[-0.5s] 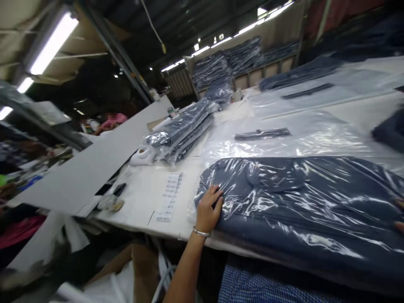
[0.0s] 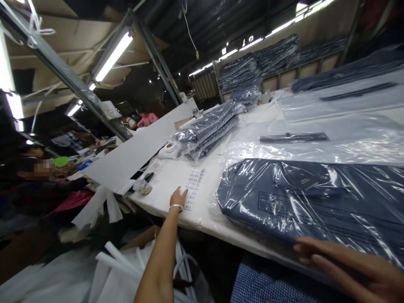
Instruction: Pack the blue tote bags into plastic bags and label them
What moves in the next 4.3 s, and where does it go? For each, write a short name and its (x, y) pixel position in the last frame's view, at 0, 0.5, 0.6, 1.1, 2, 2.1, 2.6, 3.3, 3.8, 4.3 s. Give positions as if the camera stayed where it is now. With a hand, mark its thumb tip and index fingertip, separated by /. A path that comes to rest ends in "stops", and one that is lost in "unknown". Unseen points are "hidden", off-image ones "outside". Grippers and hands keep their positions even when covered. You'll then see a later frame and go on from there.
strip of barcode labels: (193, 189) (190, 187) (189, 187) (193, 190) (197, 188) (197, 188) (199, 186) (218, 189) stops
small barcode sticker: hidden hidden hidden hidden hidden hidden hidden (249, 195) (361, 217) (336, 189)

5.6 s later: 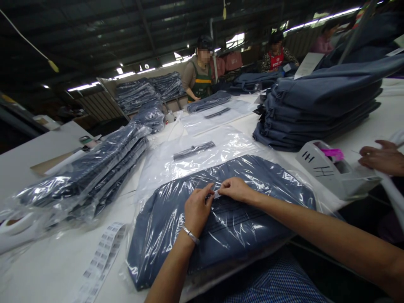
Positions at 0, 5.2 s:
blue tote bag: (328, 84) (243, 140)
left hand: (211, 197)/(214, 184) (209, 159)/(196, 154)
right hand: (220, 192)/(223, 196) (305, 121)/(301, 121)

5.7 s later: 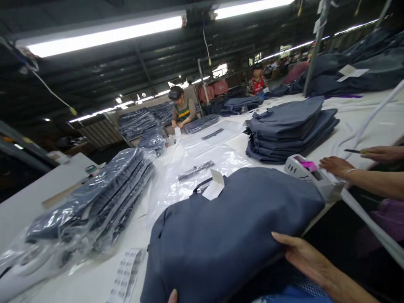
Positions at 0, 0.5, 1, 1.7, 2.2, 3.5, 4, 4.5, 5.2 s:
blue tote bag: (230, 231) (243, 236) stops
black and white hang tags: (214, 185) (214, 185) (214, 185) (225, 187) (228, 194) (223, 196) stops
right hand: (272, 233)/(269, 229) (246, 235)/(246, 242) (235, 228)/(234, 232) (232, 188)/(229, 183) (224, 211)/(218, 203) (257, 238)/(249, 236) (259, 240)/(251, 237) (259, 241)/(252, 237) (259, 252)/(251, 253)

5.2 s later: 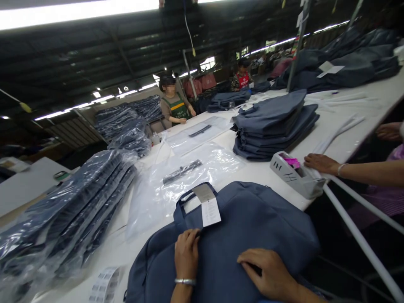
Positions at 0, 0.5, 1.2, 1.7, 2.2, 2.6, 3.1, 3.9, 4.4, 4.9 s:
black and white hang tags: (208, 205) (208, 205) hidden hidden (220, 196) (217, 216) (225, 215) (229, 200) (226, 193) (235, 192)
left hand: (195, 235)/(199, 228) (205, 251)/(207, 238) (178, 252)/(172, 238) (164, 266)/(165, 259) (165, 276)/(165, 265) (178, 232)/(178, 219) (216, 198)/(216, 200) (219, 199)/(218, 199) (218, 199)/(215, 190) (208, 196)/(211, 192)
right hand: (244, 259)/(237, 262) (217, 207)/(215, 189) unknown

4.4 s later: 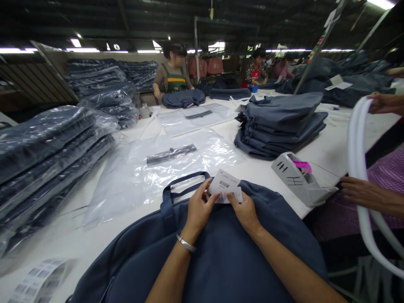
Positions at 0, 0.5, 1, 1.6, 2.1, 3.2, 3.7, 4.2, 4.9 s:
black and white hang tags: (225, 187) (237, 188) (234, 210) (232, 219) (230, 220) (233, 188) (223, 200) (211, 197) (188, 184)
left hand: (217, 193)/(213, 182) (205, 187)/(208, 183) (218, 196)/(217, 196) (219, 198)/(218, 197) (217, 196)/(215, 200) (207, 189)/(195, 172) (203, 187)/(189, 168) (213, 204)/(209, 177) (178, 185)/(181, 182)
right hand: (229, 193)/(228, 190) (233, 191)/(231, 188) (236, 210)/(229, 206) (235, 220)/(225, 214) (234, 222)/(224, 214) (230, 190)/(231, 185) (222, 199)/(213, 192) (215, 195)/(205, 192) (228, 180)/(226, 179)

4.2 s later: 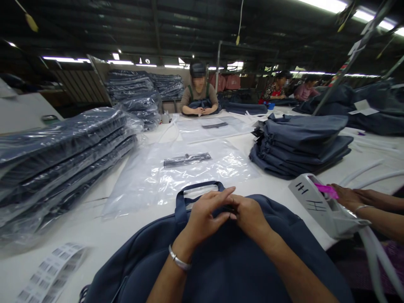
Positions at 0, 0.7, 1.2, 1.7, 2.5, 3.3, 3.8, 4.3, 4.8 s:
black and white hang tags: (229, 208) (207, 190) (221, 200) (232, 252) (249, 292) (219, 236) (210, 238) (211, 238) (208, 240)
left hand: (232, 214)/(230, 187) (198, 191)/(200, 188) (215, 212)/(218, 201) (246, 289)/(257, 276) (190, 236)/(190, 229) (184, 210)/(177, 186) (189, 218)/(193, 192) (180, 212)/(184, 193) (165, 210)/(168, 199)
right hand: (231, 207)/(221, 201) (245, 193)/(243, 192) (239, 199)/(219, 200) (227, 231)/(216, 222) (233, 273)/(208, 246) (209, 221)/(197, 211) (197, 229)/(182, 221) (200, 226)/(186, 217) (195, 226)/(190, 215)

